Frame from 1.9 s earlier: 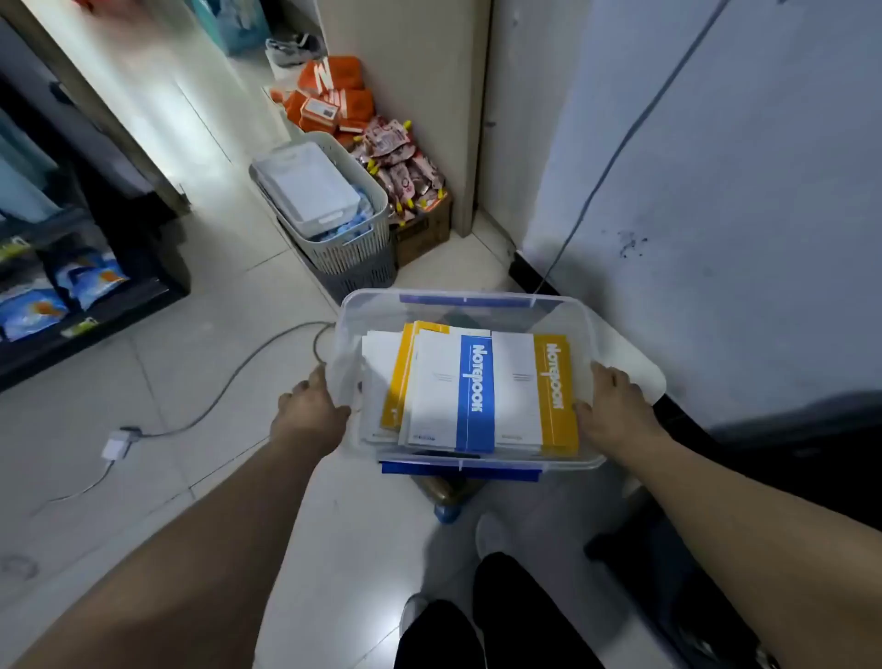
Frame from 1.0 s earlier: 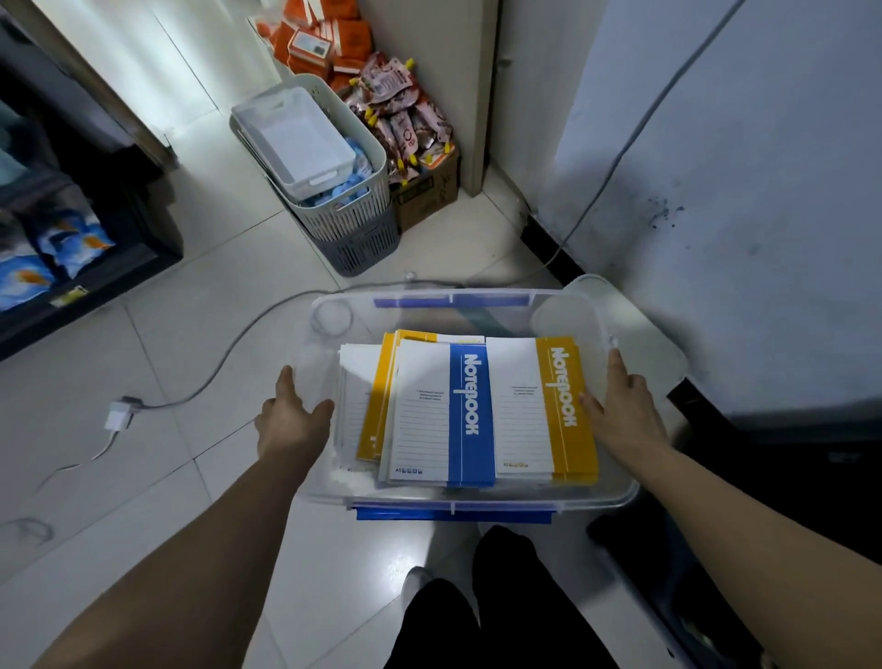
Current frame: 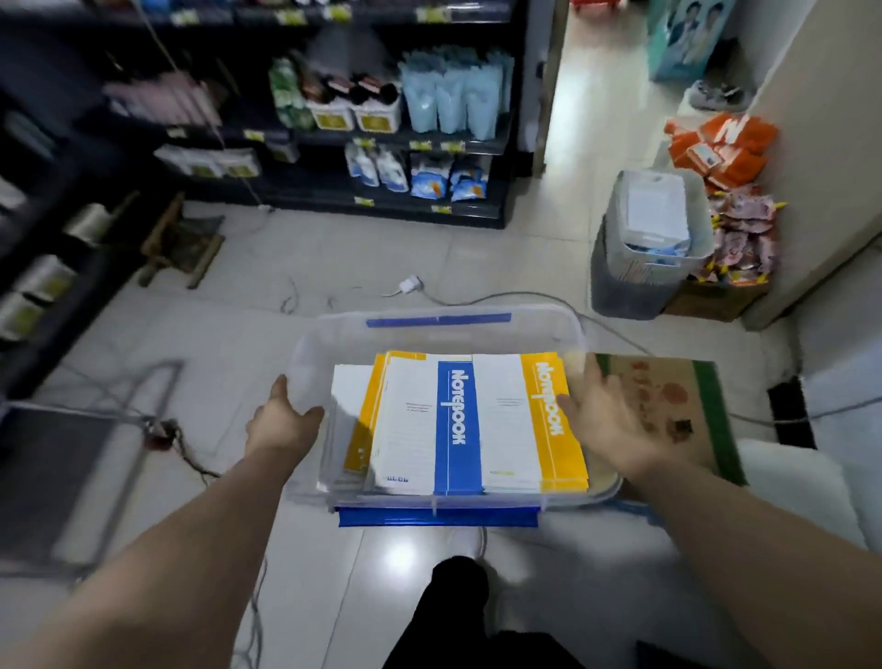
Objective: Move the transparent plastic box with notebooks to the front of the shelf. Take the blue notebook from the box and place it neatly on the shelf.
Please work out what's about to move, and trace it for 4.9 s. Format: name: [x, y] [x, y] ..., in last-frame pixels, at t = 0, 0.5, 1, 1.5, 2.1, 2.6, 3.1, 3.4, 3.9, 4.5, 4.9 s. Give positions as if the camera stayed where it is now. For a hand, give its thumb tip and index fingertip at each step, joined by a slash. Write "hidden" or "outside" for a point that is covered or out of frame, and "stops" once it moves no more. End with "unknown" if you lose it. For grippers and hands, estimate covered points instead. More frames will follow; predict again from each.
transparent plastic box with blue latches: [448, 411] [111, 613] outside hidden hidden hidden hidden hidden hidden hidden hidden
thin stack of blue notebooks: [429, 425] [124, 622] outside outside hidden hidden hidden hidden hidden hidden hidden
stack of yellow notebooks: [365, 414] [46, 662] outside outside hidden hidden hidden hidden hidden hidden hidden
stack of yellow notebooks: [531, 422] [222, 541] outside outside hidden hidden hidden hidden hidden hidden hidden
left hand: [317, 406]/[278, 378] outside outside unknown
right hand: [557, 390]/[590, 353] [244, 470]/[266, 400] outside outside unknown

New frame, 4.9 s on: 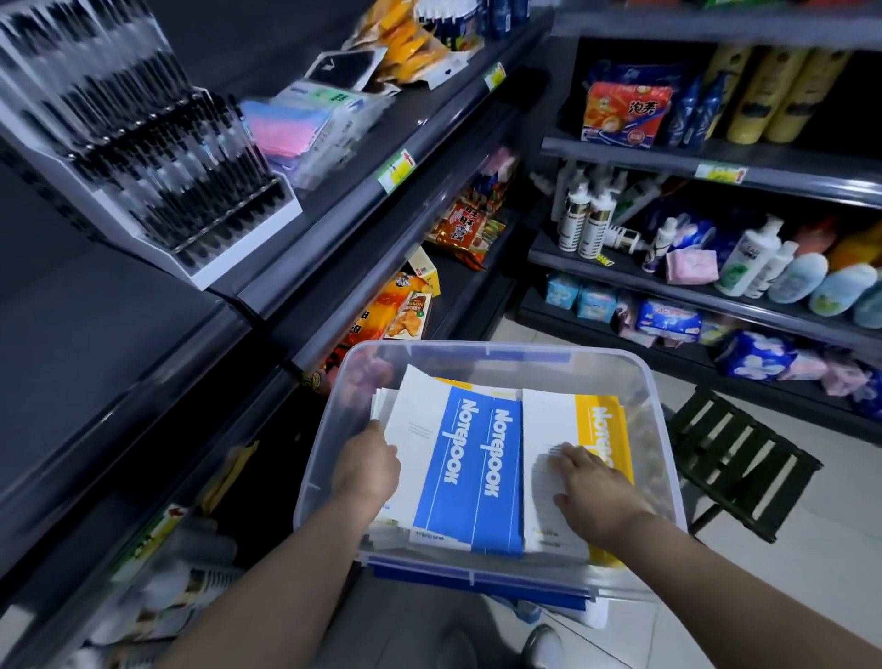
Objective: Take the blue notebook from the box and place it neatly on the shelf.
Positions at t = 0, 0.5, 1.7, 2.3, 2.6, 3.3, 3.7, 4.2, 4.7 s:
thin stack of blue notebooks: [438, 459] [382, 425] [468, 463] [356, 400] [211, 335] [44, 326] [120, 298] [168, 335] [145, 344]
left hand: [387, 444]/[381, 437] [335, 430]/[334, 421] [415, 447]/[416, 428] [280, 443]/[279, 417] [87, 424]/[74, 404] outside outside [20, 376]/[36, 371] [94, 319]/[116, 290]
right hand: [555, 486]/[551, 442] [522, 488]/[508, 449] [512, 495]/[506, 445] [407, 404]/[393, 371] [249, 353]/[236, 336] outside [67, 280]/[38, 224] [192, 331]/[158, 319] [237, 324]/[211, 299]

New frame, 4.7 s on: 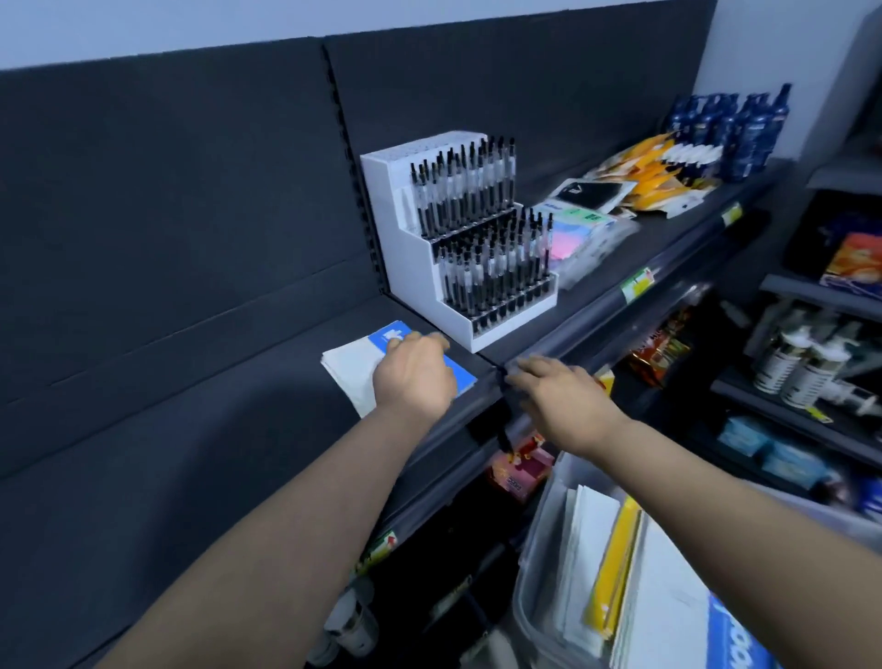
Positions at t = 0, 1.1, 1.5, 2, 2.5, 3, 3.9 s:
thicker stack of blue notebooks: [696, 614] [696, 614] [696, 614] [704, 650] [688, 606] [668, 545] [695, 539]
left hand: [429, 363]/[441, 344] [665, 559]/[678, 521] [678, 557]/[683, 522] [693, 561]/[687, 532] [668, 509]/[675, 510] [633, 464]/[616, 438] [543, 467]/[541, 465]
right hand: [524, 395]/[502, 367] outside/[790, 621] outside/[779, 609] outside/[781, 614] [766, 649]/[765, 607] [735, 566]/[740, 564] [752, 551]/[748, 535]

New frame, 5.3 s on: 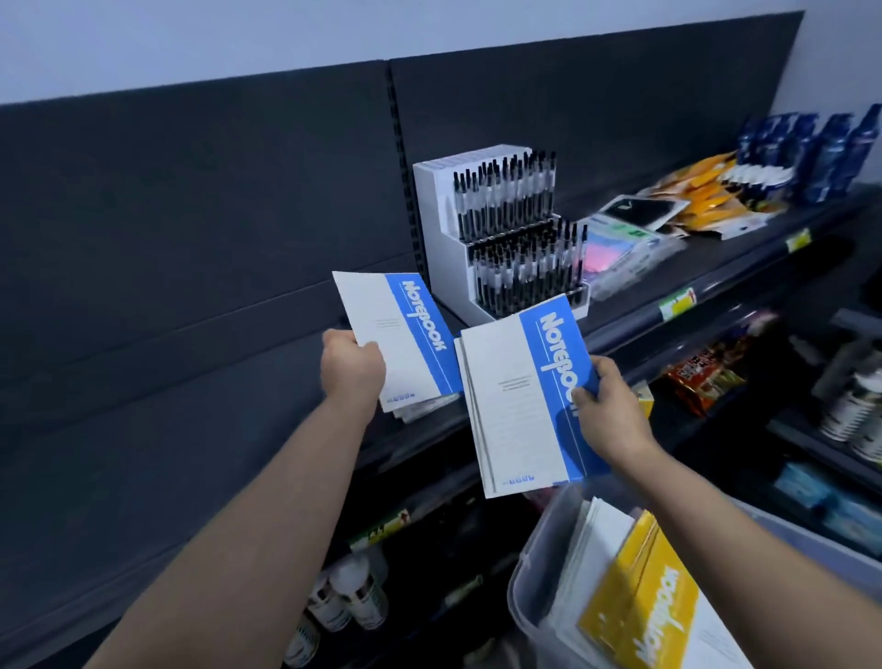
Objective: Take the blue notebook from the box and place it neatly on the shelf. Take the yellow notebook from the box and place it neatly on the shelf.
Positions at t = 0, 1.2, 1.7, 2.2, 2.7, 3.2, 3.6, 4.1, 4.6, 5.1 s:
thicker stack of blue notebooks: [532, 396] [430, 361] stops
stack of yellow notebooks: [668, 614] [668, 614] [668, 614] [668, 614] [668, 614] [668, 614] [668, 614] [795, 627] [695, 595] [724, 597]
left hand: [363, 344]/[356, 343] [378, 343]/[366, 336] [371, 357]/[366, 349] [408, 339]/[414, 319] [610, 459]/[613, 445] [624, 604]/[617, 577] [625, 606]/[611, 577] [649, 599]/[629, 568] [593, 532]/[600, 509] [635, 492]/[615, 433]
right hand: [578, 387]/[577, 366] [464, 336]/[460, 320] [451, 351]/[443, 326] [479, 365]/[457, 343] [746, 538]/[712, 501] outside outside/[746, 665] outside/[746, 667] [730, 603]/[728, 522] [729, 575]/[728, 561]

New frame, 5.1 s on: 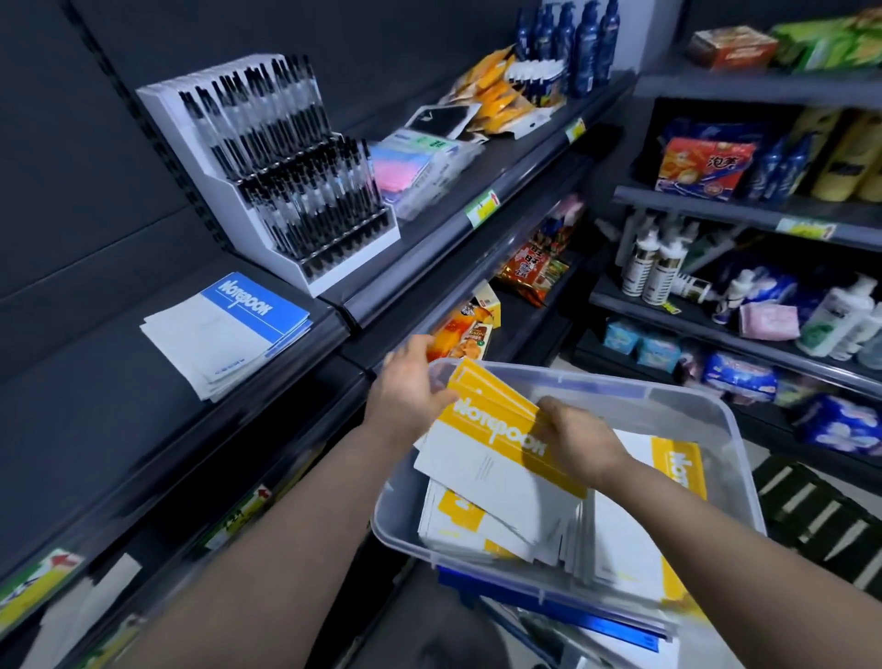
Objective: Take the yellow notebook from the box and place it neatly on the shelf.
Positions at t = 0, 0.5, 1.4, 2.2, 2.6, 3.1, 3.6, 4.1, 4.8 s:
stack of yellow notebooks: [503, 455] [503, 424] [250, 431] [149, 422] [154, 434] [88, 440] stops
stack of yellow notebooks: [645, 513] [645, 513] [645, 513] [645, 513] [645, 513] [645, 513] [645, 513] [645, 513] [605, 516]
single yellow notebook: hidden [507, 500] [507, 500] [507, 500] [507, 500] [507, 500] [507, 500] [507, 500] [511, 478]
left hand: [454, 391]/[430, 344] [464, 430]/[467, 410] [116, 480]/[71, 424] outside outside [223, 372]/[230, 344] [479, 418]/[482, 406] [503, 468]/[507, 454] [493, 489]/[470, 444]
right hand: [538, 430]/[538, 419] [553, 425]/[550, 414] [265, 437]/[244, 354] [90, 411]/[94, 378] [93, 413]/[72, 391] [328, 391]/[297, 368] [633, 447]/[605, 422] [616, 538]/[622, 481] [635, 521]/[664, 492]

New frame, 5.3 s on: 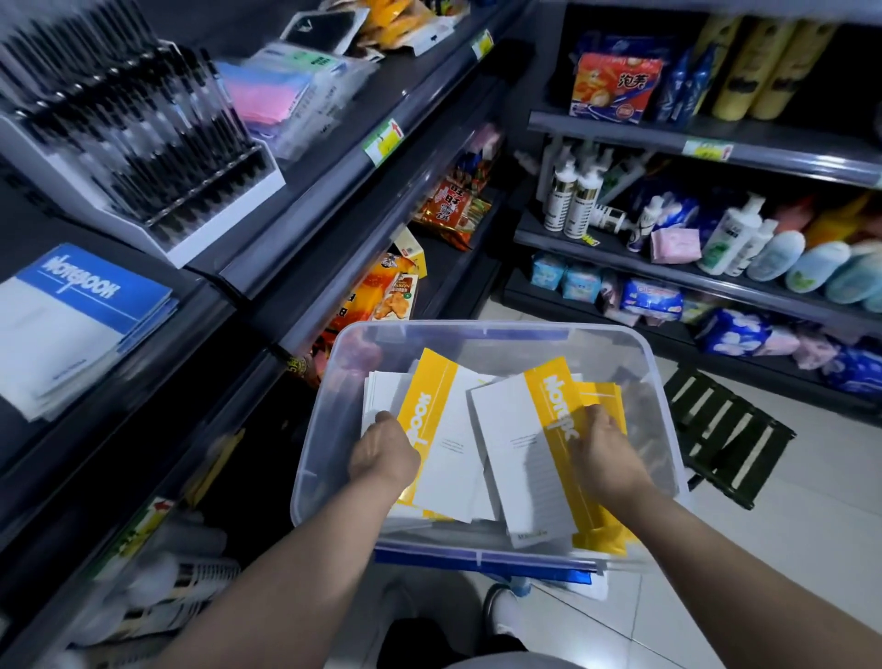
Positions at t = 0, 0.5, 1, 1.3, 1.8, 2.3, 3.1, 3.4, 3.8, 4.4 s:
stack of yellow notebooks: [537, 451] [528, 457] [533, 460] [520, 464] [516, 448] [458, 378] [160, 428] outside outside outside
single yellow notebook: [444, 435] [439, 441] [433, 454] [433, 454] [433, 454] [433, 454] [433, 454] hidden hidden hidden
left hand: [395, 447]/[387, 429] [443, 431]/[430, 424] [483, 441]/[471, 431] [474, 449]/[466, 446] [464, 431]/[466, 408] [401, 391]/[398, 341] [53, 456]/[2, 400] outside outside outside
right hand: [577, 440]/[585, 414] [544, 458]/[608, 410] [574, 452]/[619, 412] [569, 444]/[576, 411] [548, 438]/[583, 399] [510, 386]/[506, 370] [198, 393]/[176, 319] outside outside outside

